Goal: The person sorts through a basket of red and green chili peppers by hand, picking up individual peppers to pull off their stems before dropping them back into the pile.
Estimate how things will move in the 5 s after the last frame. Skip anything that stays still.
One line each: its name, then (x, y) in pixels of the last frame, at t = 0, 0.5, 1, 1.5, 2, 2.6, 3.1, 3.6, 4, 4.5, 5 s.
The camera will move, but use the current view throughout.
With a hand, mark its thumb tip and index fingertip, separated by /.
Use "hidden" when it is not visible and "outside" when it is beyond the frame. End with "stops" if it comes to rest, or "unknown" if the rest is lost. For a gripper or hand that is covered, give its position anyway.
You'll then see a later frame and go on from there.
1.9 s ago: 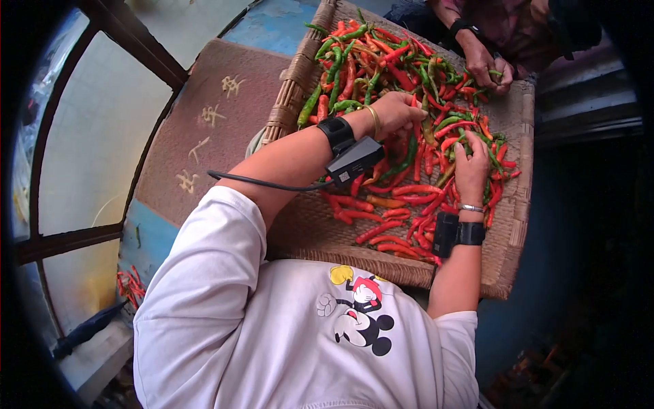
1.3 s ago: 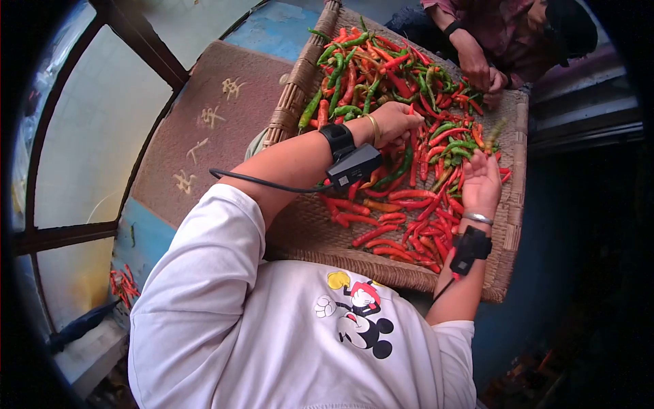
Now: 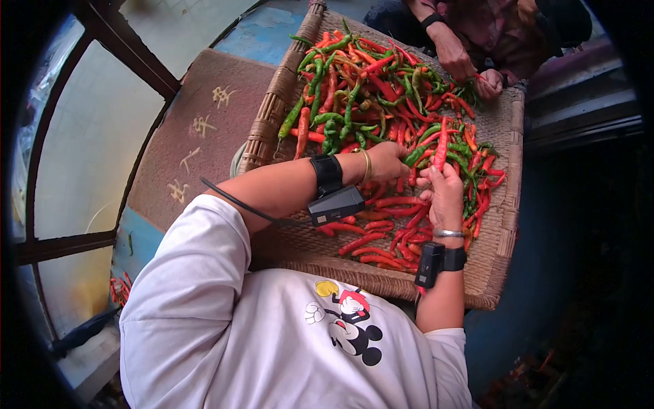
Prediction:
olive curved chili pepper: hidden hidden hidden hidden hidden hidden hidden hidden (417, 121) (396, 120) (415, 152)
left hand: (412, 175)/(411, 173) (413, 176)/(412, 179) (403, 192)/(405, 181) (371, 141)/(370, 139) (418, 173)/(416, 161) (384, 145)/(383, 140) (373, 119)/(374, 114) (410, 130)/(412, 119) (425, 141)/(423, 141) (414, 136)/(412, 131) (414, 161)/(421, 159)
right hand: (434, 166)/(428, 161) (458, 163)/(459, 155) (427, 171)/(424, 174) (480, 170)/(472, 163) (429, 164)/(422, 157) (456, 166)/(450, 159) (414, 175)/(414, 167) (470, 166)/(469, 158) (510, 176)/(514, 164) (393, 174)/(391, 185) (465, 163)/(464, 155)

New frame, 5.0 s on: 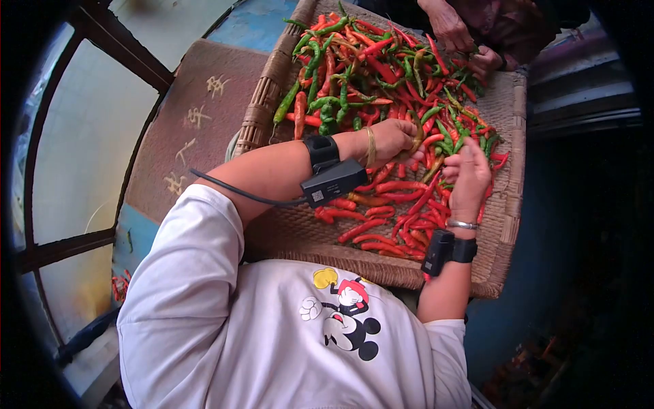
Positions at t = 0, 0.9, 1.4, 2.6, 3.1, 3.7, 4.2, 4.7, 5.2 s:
left hand: (416, 145)/(423, 143) (364, 131)/(365, 130) (353, 140)/(358, 135) (417, 141)/(420, 145) (369, 147)/(374, 145) (388, 144)/(396, 138) (370, 150)/(368, 145) (363, 158)/(365, 153) (412, 124)/(405, 129)
right hand: (469, 147)/(467, 139) (464, 149)/(458, 140) (411, 154)/(405, 147) (419, 145)/(415, 138) (472, 149)/(475, 138) (404, 157)/(404, 153) (478, 146)/(475, 138) (448, 149)/(443, 142) (419, 147)/(415, 140)

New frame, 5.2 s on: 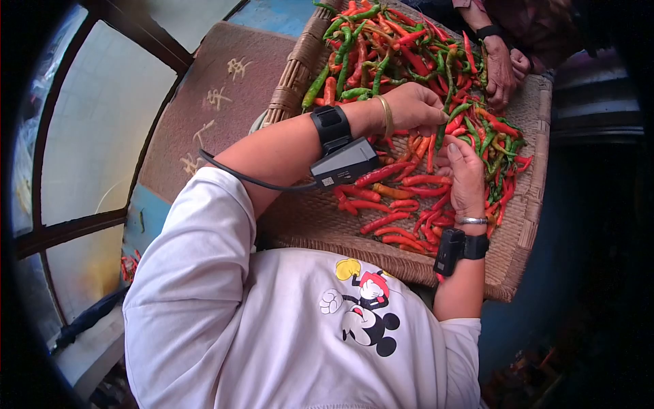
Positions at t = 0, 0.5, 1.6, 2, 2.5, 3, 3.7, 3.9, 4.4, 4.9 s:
thin green chili pepper: (440, 135) (513, 123) hidden hidden hidden hidden hidden hidden hidden hidden
red chili pepper: hidden hidden (436, 136) (511, 149) hidden hidden hidden hidden hidden hidden
left hand: (446, 120)/(438, 124) (412, 93)/(408, 88) (435, 124)/(425, 127) (408, 134)/(402, 125) (399, 135)/(400, 130) (394, 133)/(397, 128) (398, 101)/(396, 97) (398, 108)/(394, 101) (389, 125)/(389, 110) (435, 153)/(426, 135)
right hand: (450, 144)/(446, 136) (513, 148)/(499, 132) (429, 150)/(420, 151) (523, 161)/(502, 135) (455, 158)/(450, 147) (427, 186)/(431, 167) (411, 184)/(414, 167) (414, 185)/(417, 168) (410, 183)/(412, 168) (419, 163)/(422, 151)

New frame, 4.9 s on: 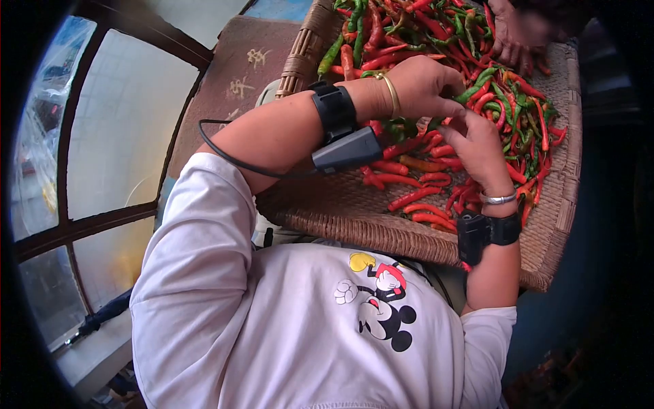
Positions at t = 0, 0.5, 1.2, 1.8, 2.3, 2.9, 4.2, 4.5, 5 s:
long green chili pepper: (437, 121) (426, 122) (475, 99) hidden hidden hidden hidden hidden hidden
curved green chili pepper: hidden hidden hidden (438, 128) (461, 102) hidden hidden hidden hidden
large red chili pepper: hidden hidden hidden hidden hidden hidden (492, 112) (524, 108) (531, 95)
left hand: (460, 115)/(449, 96) (459, 112)/(442, 99) (456, 136)/(443, 137) (460, 90)/(450, 108) (455, 79)/(450, 97) (420, 139)/(415, 130) (449, 150)/(448, 139) (457, 134)/(448, 131) (457, 99)/(456, 106)
right hand: (445, 127)/(447, 115) (445, 115)/(442, 116) (466, 103)/(463, 110) (458, 108)/(453, 113) (454, 118)/(454, 127) (473, 111)/(466, 107) (485, 111)/(481, 118) (516, 103)/(510, 111) (456, 119)/(454, 120)

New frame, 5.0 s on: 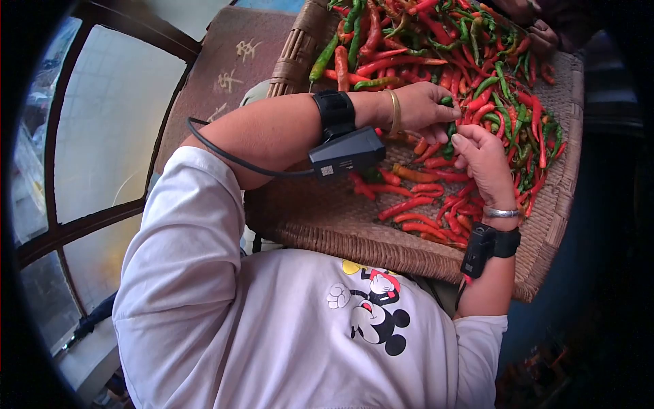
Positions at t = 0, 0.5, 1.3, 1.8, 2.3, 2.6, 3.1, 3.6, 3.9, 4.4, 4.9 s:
dark green chili pepper: (451, 130) (489, 142) hidden hidden hidden hidden hidden hidden hidden hidden hidden
orange-red chili pepper: (442, 163) (442, 163) (446, 171) (457, 153) (522, 123) (511, 118) stops
left hand: (458, 113)/(456, 120) (462, 119)/(458, 119) (423, 162)/(429, 150) (439, 171)/(430, 152) (445, 125)/(436, 119) (430, 132)/(432, 125) (420, 158)/(421, 150) (365, 189)/(374, 175) (449, 148)/(436, 135) (458, 84)/(448, 94) (401, 139)/(400, 132)
right hand: (456, 136)/(452, 134) (494, 134)/(487, 130) (459, 177)/(460, 165) (466, 157)/(473, 143) (525, 141)/(535, 125) (464, 169)/(466, 155) (447, 179)/(450, 164) (449, 175)/(452, 164) (446, 164)/(448, 156) (469, 139)/(458, 147) (480, 141)/(467, 133)

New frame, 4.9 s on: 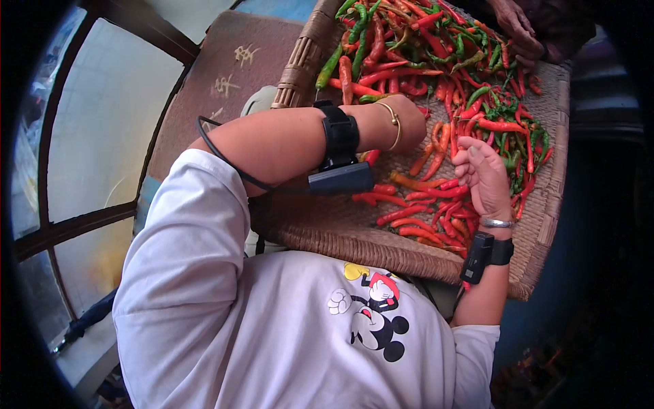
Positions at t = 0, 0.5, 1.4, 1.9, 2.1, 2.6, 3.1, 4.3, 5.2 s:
short red chili pepper: hidden hidden hidden hidden hidden (449, 143) (510, 141) hidden hidden
left hand: (400, 146)/(399, 139) (435, 131)/(436, 123) (430, 119)/(434, 111) (410, 118)/(407, 113) (422, 119)/(422, 113) (468, 136)/(456, 135) (433, 129)/(434, 122) (452, 132)/(444, 124) (415, 134)/(410, 124)
right hand: (475, 146)/(462, 140) (435, 161)/(431, 152) (543, 152)/(527, 129) (465, 144)/(455, 137) (455, 147)/(447, 141) (442, 150)/(440, 142) (524, 146)/(513, 142) (448, 147)/(442, 144) (467, 141)/(457, 135)

